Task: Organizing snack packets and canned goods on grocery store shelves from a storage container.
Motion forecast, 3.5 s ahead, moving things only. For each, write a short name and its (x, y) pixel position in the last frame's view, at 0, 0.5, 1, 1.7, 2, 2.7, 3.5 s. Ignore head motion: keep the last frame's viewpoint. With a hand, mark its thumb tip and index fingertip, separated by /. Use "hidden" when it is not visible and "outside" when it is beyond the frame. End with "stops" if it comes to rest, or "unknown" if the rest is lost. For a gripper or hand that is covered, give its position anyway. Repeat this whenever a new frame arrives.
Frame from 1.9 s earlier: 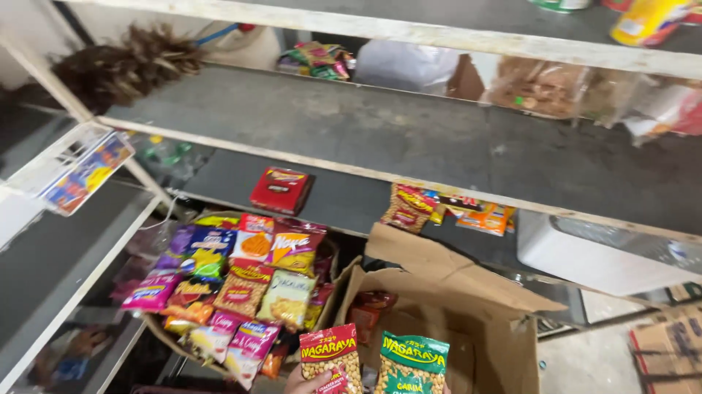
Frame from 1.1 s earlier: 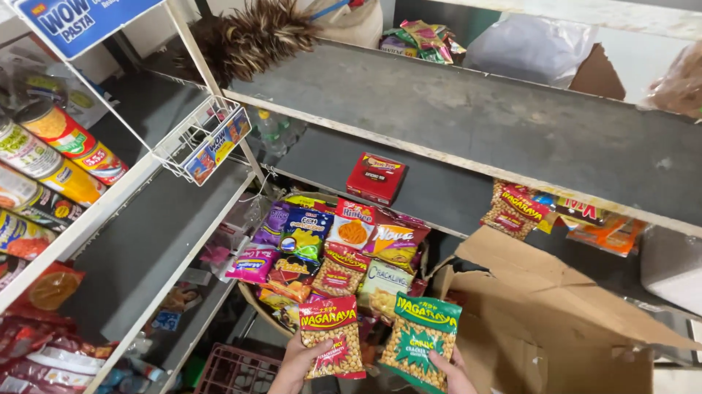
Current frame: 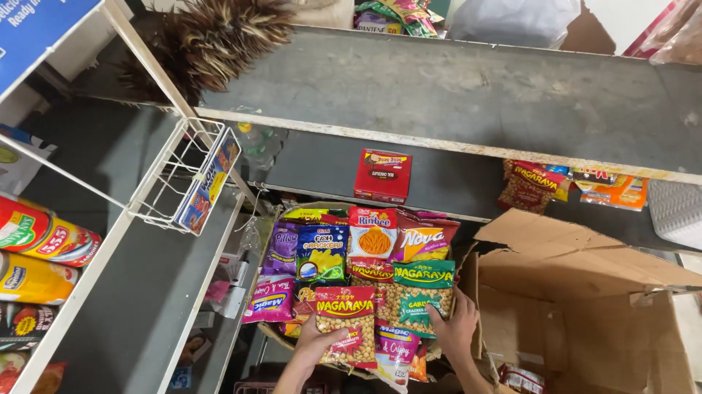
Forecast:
red Nagaraya cracker nuts packet: (346, 326) (377, 289) (381, 293) (349, 301) stops
green Nagaraya cracker nuts packet: (421, 298) (429, 301) (433, 306) (402, 309) stops
orange Oishi snack packet: (470, 300) (470, 300) (470, 300) (470, 300) (470, 300) (470, 300) (459, 273)
left hand: (348, 330)/(341, 310) (379, 298)/(366, 273) (386, 301)/(371, 275) (453, 327)/(443, 294) (508, 356)/(502, 323) (456, 326)/(439, 311) (456, 278)/(429, 270)
right hand: (429, 307)/(455, 287) (395, 315)/(408, 292) (392, 327)/(404, 292) (480, 377)/(498, 357) outside/(552, 387) (504, 354)/(513, 340) (477, 271)/(490, 257)

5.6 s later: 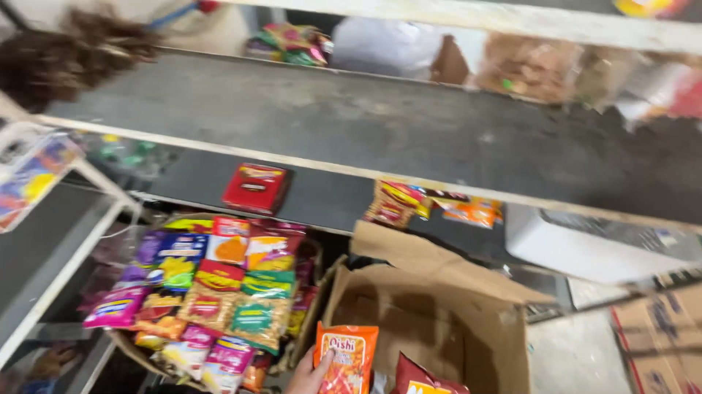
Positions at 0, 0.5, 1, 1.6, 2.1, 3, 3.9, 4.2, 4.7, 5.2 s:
orange Oishi snack packet: (344, 359) (233, 373) (144, 329) (141, 294) (143, 299) (190, 261) stops
maroon Nova chips bag: hidden hidden (284, 341) (238, 245) (221, 241) (234, 249) (240, 260) stops
black Piattos chips bag: (380, 380) (380, 380) (380, 380) (380, 380) (380, 380) (380, 380) (380, 380) (380, 380) (380, 380) (370, 349)
red Nagaraya cracker nuts packet: outside outside outside outside outside outside outside outside outside (407, 368)
left hand: (331, 355)/(330, 342) (235, 360)/(242, 350) (147, 322)/(155, 316) (139, 297)/(147, 295) (138, 296)/(144, 296) (196, 265)/(188, 241) (261, 311)/(258, 287) (337, 344)/(338, 324) (377, 358)/(374, 347) (357, 350)/(358, 341)

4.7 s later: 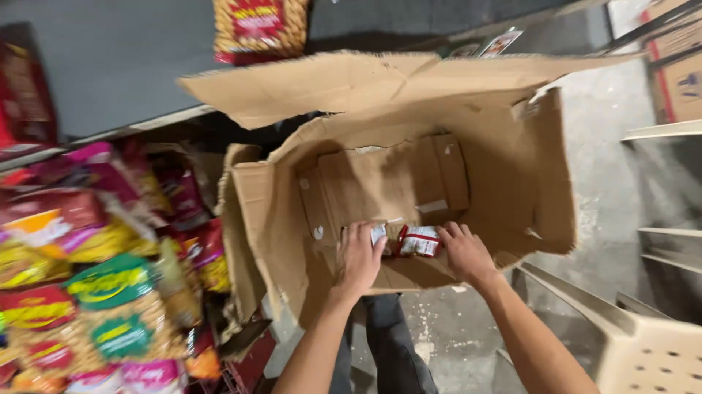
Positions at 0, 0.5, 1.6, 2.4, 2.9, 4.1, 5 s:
black Piattos chips bag: (376, 236) (370, 209) (364, 226) (359, 274) (245, 260) (166, 256) (165, 263)
red Nagaraya cracker nuts packet: (419, 241) (425, 212) (419, 219) (474, 242) hidden (197, 242) (212, 247)
left hand: (383, 237)/(374, 223) (355, 214)/(352, 204) (353, 222)/(348, 205) (334, 320)/(309, 282) (173, 321)/(205, 305) (1, 302)/(26, 302) (93, 297)/(64, 249)
right hand: (444, 248)/(439, 223) (446, 201)/(448, 206) (426, 229)/(427, 213) (482, 247)/(467, 246) unknown

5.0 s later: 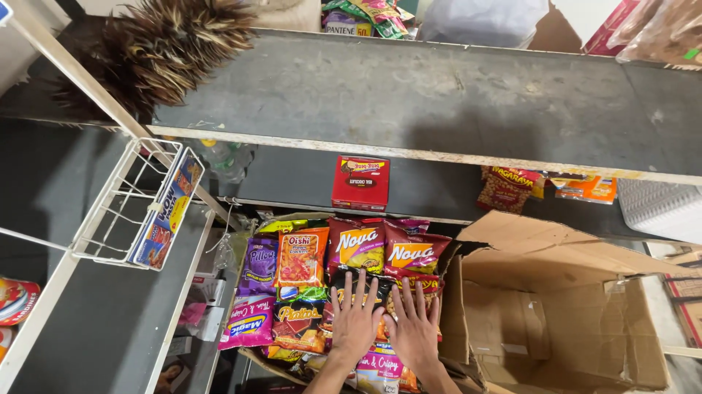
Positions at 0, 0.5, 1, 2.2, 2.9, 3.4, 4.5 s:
black Piattos chips bag: (358, 302) (353, 297) (312, 297) (312, 297) (312, 297) (312, 297) hidden
red Nagaraya cracker nuts packet: (417, 304) (391, 310) (391, 310) (391, 310) hidden hidden hidden
left hand: (383, 308)/(374, 278) (382, 313)/(371, 281) (353, 317)/(364, 297) outside outside outside outside
right hand: (387, 315)/(397, 287) (421, 336)/(436, 309) (492, 337)/(457, 313) outside outside outside outside

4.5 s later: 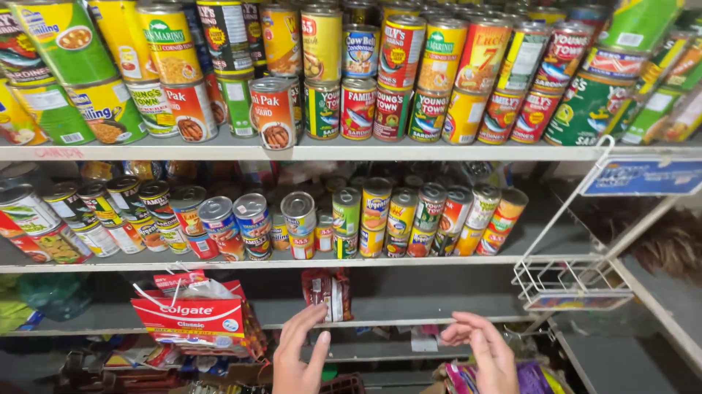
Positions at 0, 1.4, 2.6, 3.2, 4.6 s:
red Family's sardines can: (400, 53) (400, 53) (400, 53) (426, 64) (430, 193)
red and yellow Lucky 7 can: (480, 55) (480, 55) (513, 63) (518, 62) (526, 198)
left hand: (327, 335)/(324, 312) (440, 98)/(402, 54) (438, 92)/(403, 53) (437, 95)/(401, 56) (424, 198)/(434, 181)
right hand: (477, 331)/(457, 317) (472, 110)/(512, 76) (478, 88)/(535, 53) (486, 92)/(539, 60) (518, 204)/(511, 188)

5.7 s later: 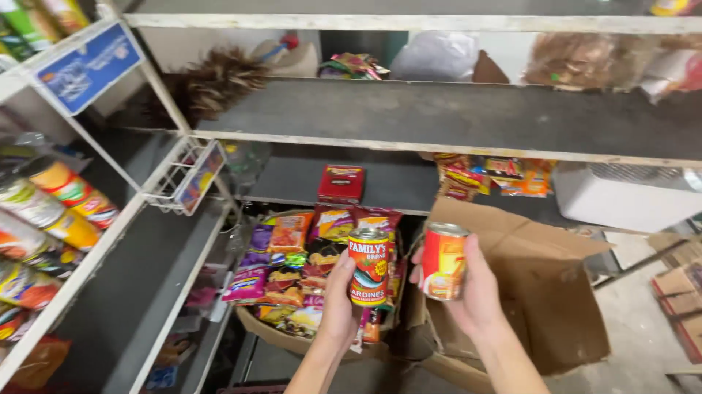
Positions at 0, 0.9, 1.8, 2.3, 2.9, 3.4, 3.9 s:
red Family's sardines can: (369, 267) (599, 281) (554, 249) (515, 260) (490, 268) (488, 267) (483, 268)
red and yellow Lucky 7 can: (444, 262) (694, 285) (578, 263) (536, 273) (510, 277) (506, 276) (505, 272)
left hand: (350, 257)/(368, 239) (602, 275)/(593, 263) (565, 252)/(548, 237) (522, 265)/(510, 249) (497, 274)/(488, 260) (493, 275)/(485, 260) (486, 277)/(481, 261)
right hand: (476, 235)/(429, 241) outside/(667, 260) (588, 263)/(583, 252) (536, 277)/(544, 265) (507, 282)/(514, 270) (505, 281)/(511, 268) (506, 278)/(511, 264)

